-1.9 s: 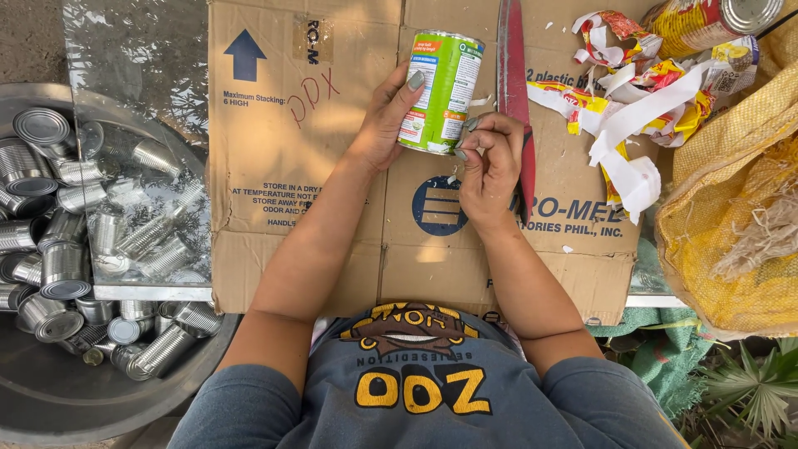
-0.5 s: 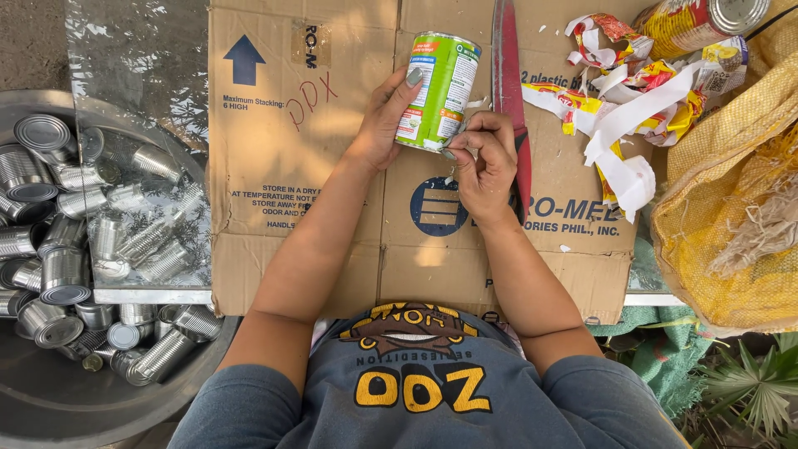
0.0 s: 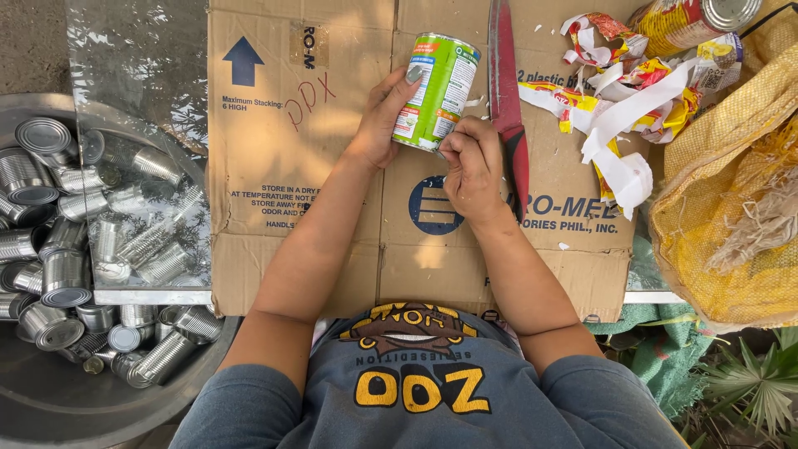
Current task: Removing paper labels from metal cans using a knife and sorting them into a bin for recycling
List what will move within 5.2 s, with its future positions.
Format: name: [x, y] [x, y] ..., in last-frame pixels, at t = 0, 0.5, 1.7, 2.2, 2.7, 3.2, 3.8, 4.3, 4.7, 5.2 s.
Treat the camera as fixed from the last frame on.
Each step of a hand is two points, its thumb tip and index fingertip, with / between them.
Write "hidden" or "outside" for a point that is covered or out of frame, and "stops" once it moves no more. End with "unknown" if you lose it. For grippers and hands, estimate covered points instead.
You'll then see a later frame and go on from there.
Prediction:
green-labeled metal can: [436, 94] [437, 94] [449, 126] [444, 130] [435, 124] [437, 126] [442, 128] [442, 128] [440, 124] [447, 118]
red kitchen knife: [506, 106] [506, 106] [506, 106] [530, 85] [520, 82] [466, 59] [475, 66] [477, 58] [464, 64] [516, 77]
left hand: [415, 82]/[427, 72] [417, 83]/[427, 73] [437, 144]/[448, 81] [432, 142]/[449, 80] [417, 85]/[441, 98] [426, 85]/[449, 98] [435, 88]/[454, 97] [436, 88]/[454, 103] [431, 82]/[452, 95] [427, 81]/[448, 89]
right hand: [450, 143]/[449, 136] [456, 139]/[455, 138] [455, 138]/[491, 100] [517, 106]/[527, 91] [520, 113]/[526, 93] [448, 128]/[463, 59] [455, 123]/[472, 65] [460, 119]/[474, 67] [461, 108]/[464, 81] [527, 85]/[532, 41]

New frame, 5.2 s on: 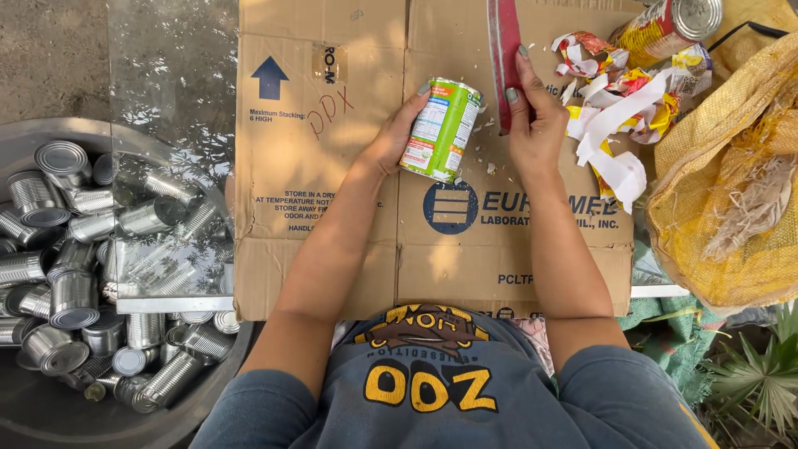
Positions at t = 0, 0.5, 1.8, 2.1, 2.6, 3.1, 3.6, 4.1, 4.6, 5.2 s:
green-labeled metal can: [441, 130] [444, 127] [433, 129] [435, 128] [439, 128] [433, 103] [412, 90] [387, 80] stops
red kitchen knife: [507, 87] [487, 86] [516, 94] stops
left hand: [424, 96]/[441, 104] [426, 99]/[445, 77] [415, 113]/[423, 71] [417, 112]/[425, 71] [441, 145]/[432, 86] [434, 132]/[412, 64] [401, 106]/[416, 88] [409, 114]/[390, 79] [409, 110]/[387, 75] [416, 114]/[389, 75]
right hand: [515, 97]/[520, 58] [493, 101]/[492, 87] [467, 86]/[467, 97] [493, 79]/[490, 81] [469, 94]/[475, 102] [422, 163]/[457, 66] [459, 89]/[448, 66] [432, 109]/[431, 100] [425, 112]/[433, 103] [437, 108]/[437, 108]

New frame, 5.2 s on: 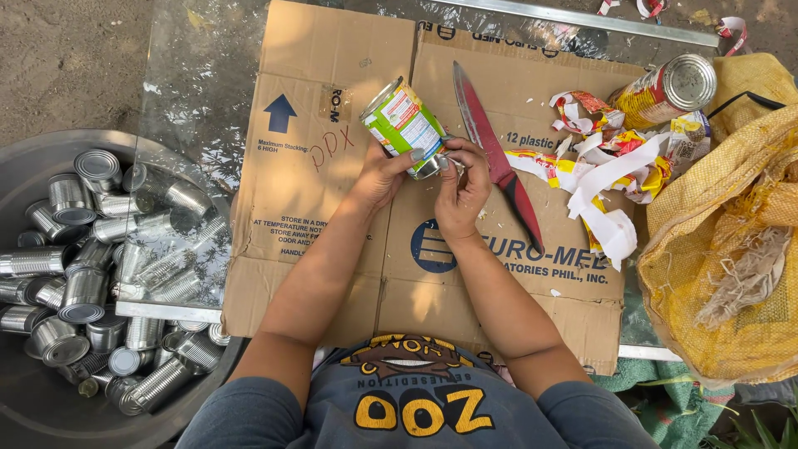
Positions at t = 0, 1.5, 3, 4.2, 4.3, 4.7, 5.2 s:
strip of green and white paper label: hidden [467, 156] [478, 145] [481, 150] [493, 153] [489, 158] [488, 151]
right hand: [443, 157]/[444, 156] [441, 156]/[453, 157] [445, 154]/[450, 155] [444, 161]/[454, 158] [456, 162]/[458, 161] [450, 167]/[454, 169] [440, 165]/[453, 161]

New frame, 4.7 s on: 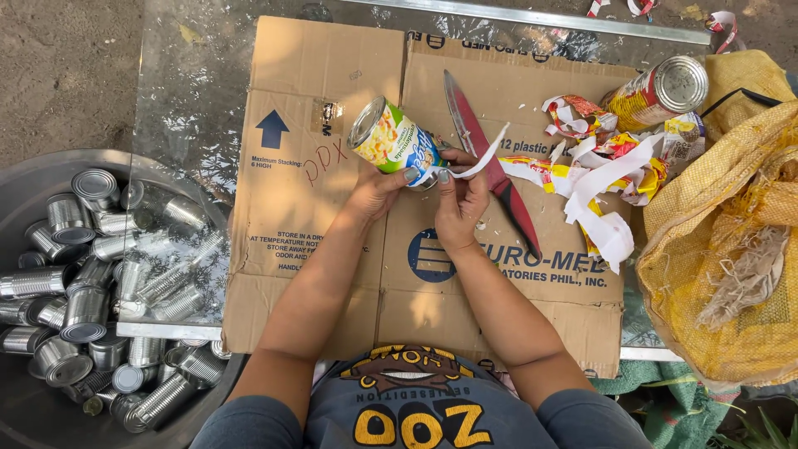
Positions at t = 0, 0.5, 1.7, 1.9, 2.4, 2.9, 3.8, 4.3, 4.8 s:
strip of green and white paper label: [480, 161] [478, 154] [479, 160] [461, 162] [467, 169] [454, 154] [442, 154] [451, 158] [451, 162]
right hand: [441, 171]/[446, 173] [432, 169]/[445, 165] [435, 171]/[443, 171] [425, 170]/[439, 164] [434, 167]/[439, 166] [425, 171]/[436, 167] [433, 173]/[440, 169] [443, 172]/[447, 172] [442, 178]/[447, 174]

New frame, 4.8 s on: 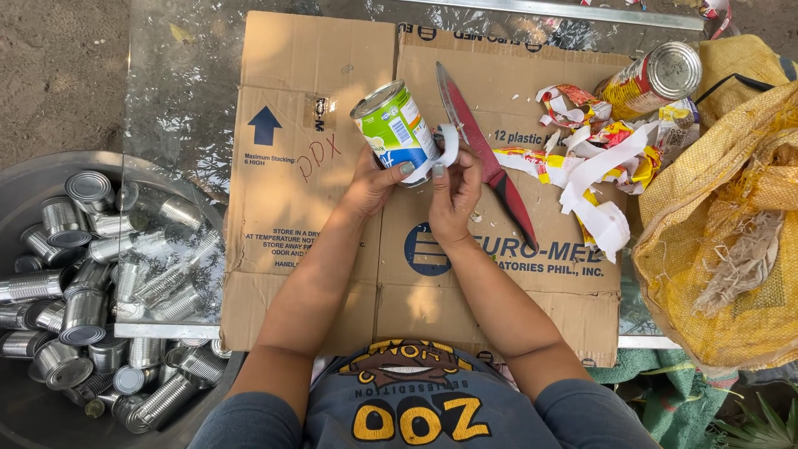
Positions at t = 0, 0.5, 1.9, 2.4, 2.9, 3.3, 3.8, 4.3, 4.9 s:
strip of green and white paper label: [446, 148] [463, 151] [465, 155] [441, 154] [427, 149] [434, 151] [442, 156] stops
left hand: [415, 169]/[402, 133] [418, 174]/[406, 135] [418, 179]/[410, 141] [411, 169]/[400, 134] [377, 132]/[394, 124] [387, 126]/[411, 117] stops
right hand: [437, 165]/[443, 160] [437, 159]/[448, 149] [449, 160]/[450, 159] [437, 155]/[435, 154] [426, 164]/[426, 159] [424, 178]/[434, 122] [418, 178]/[432, 125] [420, 171]/[426, 117] [413, 178]/[429, 120]

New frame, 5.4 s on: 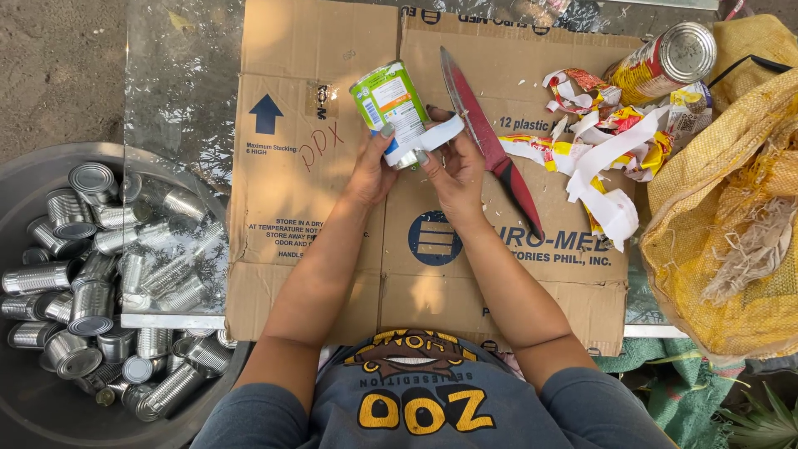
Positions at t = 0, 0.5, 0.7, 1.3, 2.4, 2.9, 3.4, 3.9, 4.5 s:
green-labeled metal can: [393, 115] [410, 126] [404, 118] [402, 113] [419, 141] [414, 154] [417, 158] stops
red kitchen knife: [490, 145] [490, 145] [490, 145] [486, 131] [492, 100] [470, 103] [461, 93] [466, 96] [469, 101]
strip of green and white paper label: [438, 135] [461, 117] [469, 114] [448, 95] stops
left hand: [386, 128]/[390, 108] [413, 155]/[406, 123] [399, 145]/[399, 115] [393, 135]/[399, 112] [328, 142]/[388, 125] [393, 140]/[422, 134] [397, 139]/[432, 135] [398, 131]/[433, 138] [403, 133]/[434, 137]
right hand: [413, 154]/[426, 125] [459, 130]/[458, 132] [464, 127]/[467, 130] [487, 155]/[500, 128] [467, 121]/[493, 74] [477, 122]/[489, 75] [477, 132]/[458, 90] [479, 138]/[457, 98] [485, 145]/[461, 100]

